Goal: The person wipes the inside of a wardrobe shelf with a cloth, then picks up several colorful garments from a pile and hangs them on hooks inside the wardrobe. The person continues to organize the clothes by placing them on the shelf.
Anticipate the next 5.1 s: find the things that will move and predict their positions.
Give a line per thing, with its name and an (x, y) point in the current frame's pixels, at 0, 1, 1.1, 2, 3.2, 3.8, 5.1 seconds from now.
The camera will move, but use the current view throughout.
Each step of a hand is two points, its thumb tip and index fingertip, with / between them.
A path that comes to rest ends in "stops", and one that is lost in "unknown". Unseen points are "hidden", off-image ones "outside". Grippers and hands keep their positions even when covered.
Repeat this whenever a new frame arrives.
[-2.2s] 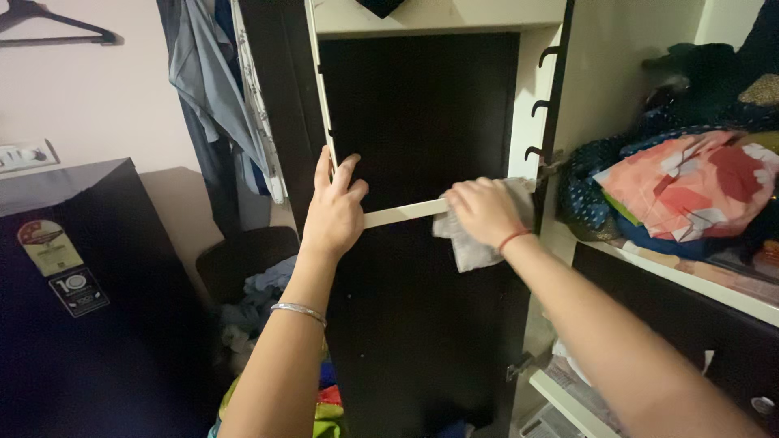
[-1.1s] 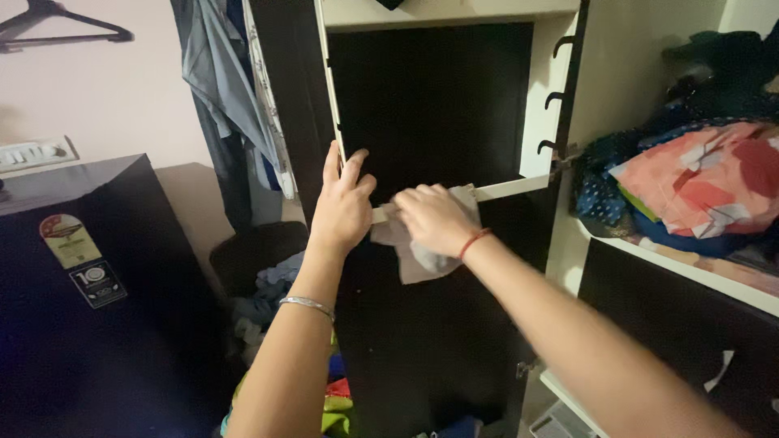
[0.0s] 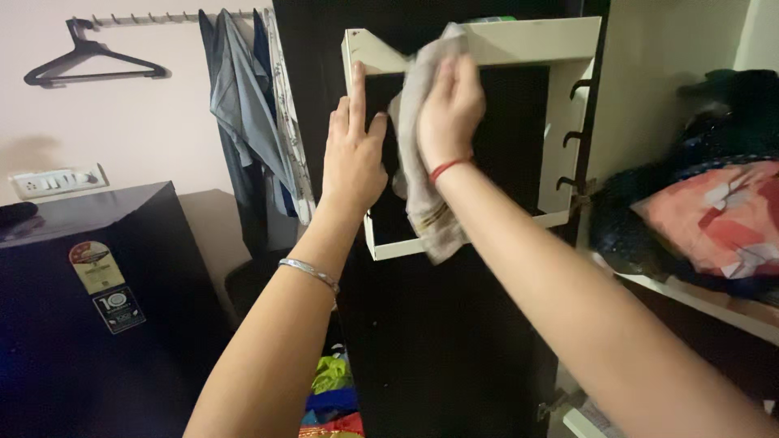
grey wiping cloth: (420, 146) (447, 157) (418, 173) (463, 72) (461, 100) (493, 87) (365, 209)
left hand: (370, 148)/(381, 119) (362, 155)/(371, 97) (360, 155)/(372, 96) (344, 77)/(349, 26) (345, 89)/(349, 25) (342, 87)/(347, 27) (345, 142)/(341, 116)
right hand: (447, 57)/(441, 56) (441, 145)/(424, 140) (414, 146)/(410, 133) (361, 8)/(379, 32) (362, 4)/(377, 37) outside/(414, 38) (355, 112)/(349, 113)

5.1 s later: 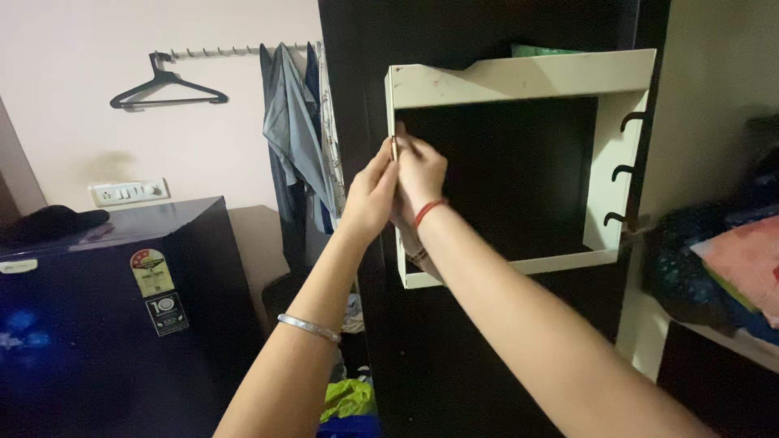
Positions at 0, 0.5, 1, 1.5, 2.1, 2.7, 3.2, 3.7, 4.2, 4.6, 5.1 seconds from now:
grey wiping cloth: (408, 231) (407, 215) (401, 244) (443, 225) (440, 221) (408, 296) (450, 355) (742, 174) (651, 181) (672, 200) (674, 280)
dark wardrobe door with white rack: (487, 237) (489, 237) (482, 239) (484, 246) (481, 243) (470, 244) (486, 239) (513, 239) (545, 242) (550, 240) (554, 236)
left hand: (394, 166)/(390, 141) (397, 168)/(398, 147) (391, 178)/(393, 154) (330, 163)/(329, 146) (339, 161)/(335, 139) (335, 148)/(328, 121) (408, 147)/(391, 108) (620, 123)/(617, 46) (660, 84)/(653, 28) (657, 94)/(657, 30) (661, 101)/(665, 34)
right hand: (403, 137)/(397, 138) (411, 130)/(391, 125) (404, 230)/(408, 231) (379, 168)/(392, 164) (390, 207)/(404, 180) (386, 222)/(388, 192) (444, 300)/(427, 289) (769, 110)/(771, 103) (649, 133)/(632, 127) (691, 87)/(663, 69) (674, 169)/(631, 168)

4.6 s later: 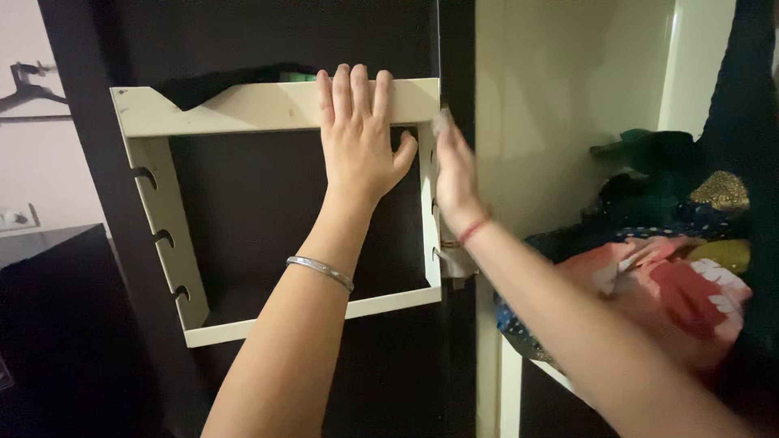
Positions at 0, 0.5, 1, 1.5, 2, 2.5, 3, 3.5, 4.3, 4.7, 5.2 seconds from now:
grey wiping cloth: (450, 237) (458, 320) (460, 208) (322, 178) (355, 142) (402, 168) (408, 228) (362, 278) (343, 360) (265, 397) (294, 388)
dark wardrobe door with white rack: (292, 286) (296, 282) (280, 288) (258, 284) (237, 288) (238, 288) (254, 277) (245, 285) stops
left hand: (406, 133)/(380, 69) (411, 140)/(390, 74) (302, 87)/(273, 102) (246, 96)/(235, 114) (238, 97)/(230, 55) (287, 240)/(290, 179) (294, 270)/(287, 215) (256, 279)/(241, 292) (236, 293)/(225, 319) stops
right hand: (447, 127)/(438, 106) (451, 207)/(429, 203) (490, 109)/(489, 124) (216, 68)/(224, 70) (371, 182)/(361, 158) (398, 205)/(405, 203) (397, 236)/(402, 229) (354, 190)/(352, 189) (335, 270)/(361, 309) (254, 296)/(284, 322) (288, 281)/(312, 320)

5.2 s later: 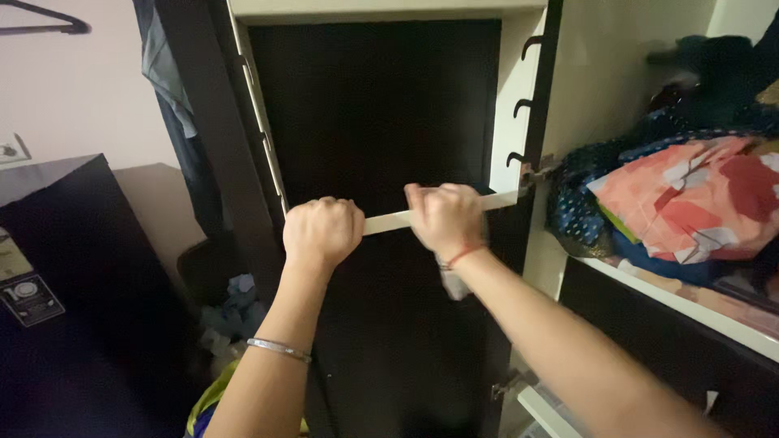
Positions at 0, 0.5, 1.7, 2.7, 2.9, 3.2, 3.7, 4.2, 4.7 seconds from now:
grey wiping cloth: (454, 270) (469, 261) (36, 298) outside outside outside outside stops
royal blue garment: hidden hidden (246, 433) (246, 433) (246, 433) (246, 433) (246, 433) (246, 433) outside
dark wardrobe door with white rack: (371, 185) (373, 182) (314, 366) stops
left hand: (351, 202)/(341, 222) (353, 201)/(342, 221) (133, 319)/(153, 279) outside outside outside outside (262, 370)/(266, 362) (293, 392)/(296, 384)
right hand: (411, 183)/(427, 222) (415, 190)/(432, 210) (98, 165)/(67, 175) outside outside outside (129, 263)/(168, 222) (271, 374)/(281, 369) (283, 395)/(290, 406)

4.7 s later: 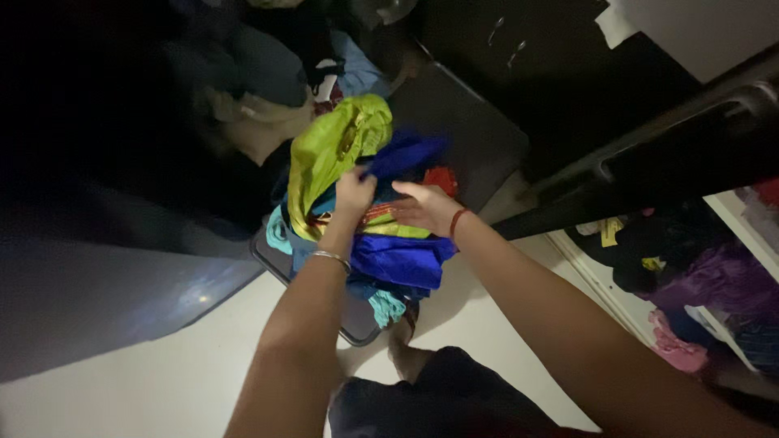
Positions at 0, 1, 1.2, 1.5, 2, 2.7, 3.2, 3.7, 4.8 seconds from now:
royal blue garment: (402, 237) (414, 160) (409, 192) (410, 191) (407, 255) (410, 250) (407, 320) hidden hidden
lime green garment: (338, 146) (359, 153) (359, 164) (358, 156) (429, 161) (429, 138) (378, 78) hidden hidden
red and gold garment: (396, 209) (396, 209) (396, 209) (396, 209) (390, 135) (370, 130) (299, 127) outside hidden
left hand: (376, 177)/(370, 167) (332, 175)/(319, 175) (333, 185)/(316, 185) (343, 161)/(348, 163) (375, 160)/(361, 142) (374, 169)/(368, 150) (339, 98)/(375, 153) unknown
right hand: (398, 185)/(396, 193) (452, 104)/(428, 97) (450, 115)/(430, 118) (431, 123)/(447, 113) (433, 151)/(431, 135) (432, 150)/(411, 126) (375, 109)/outside unknown

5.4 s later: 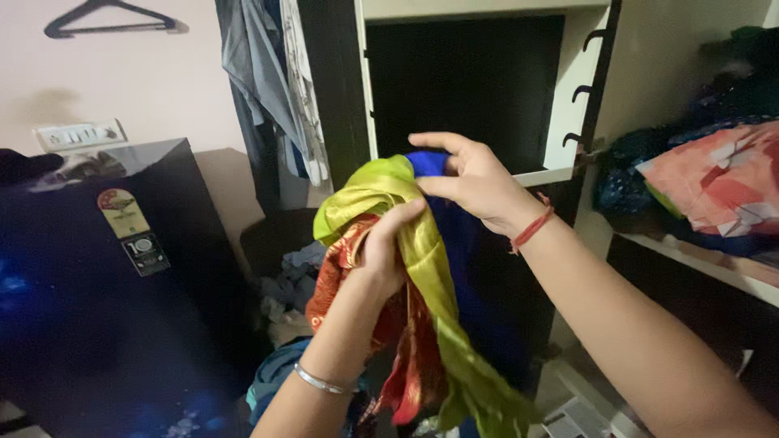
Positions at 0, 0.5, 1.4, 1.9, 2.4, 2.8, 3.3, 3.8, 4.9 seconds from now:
royal blue garment: (460, 249) (462, 241) (487, 210) (447, 203) (457, 248) (437, 253) (435, 293) (404, 288) (411, 285)
lime green garment: (420, 262) (389, 290) (404, 288) (399, 313) (450, 329) (436, 349) (398, 387) (326, 382) (540, 258)
red and gold garment: (371, 310) (321, 323) (336, 291) (340, 317) (391, 309) (385, 345) (352, 389) (248, 377) (343, 327)
left hand: (413, 205)/(427, 203) (358, 199)/(371, 193) (372, 212)/(376, 210) (384, 222)/(384, 226) (415, 212)/(421, 231) (408, 259)/(415, 253) (385, 318)/(398, 318) (289, 279)/(304, 281) (353, 174)/(365, 178)
right hand: (417, 180)/(407, 144) (496, 113)/(492, 100) (491, 150)/(486, 120) (435, 143)/(422, 125) (401, 185)/(419, 188) (433, 257)/(441, 239) (405, 162)/(408, 162) (400, 169)/(404, 166) (586, 87)/(564, 72)

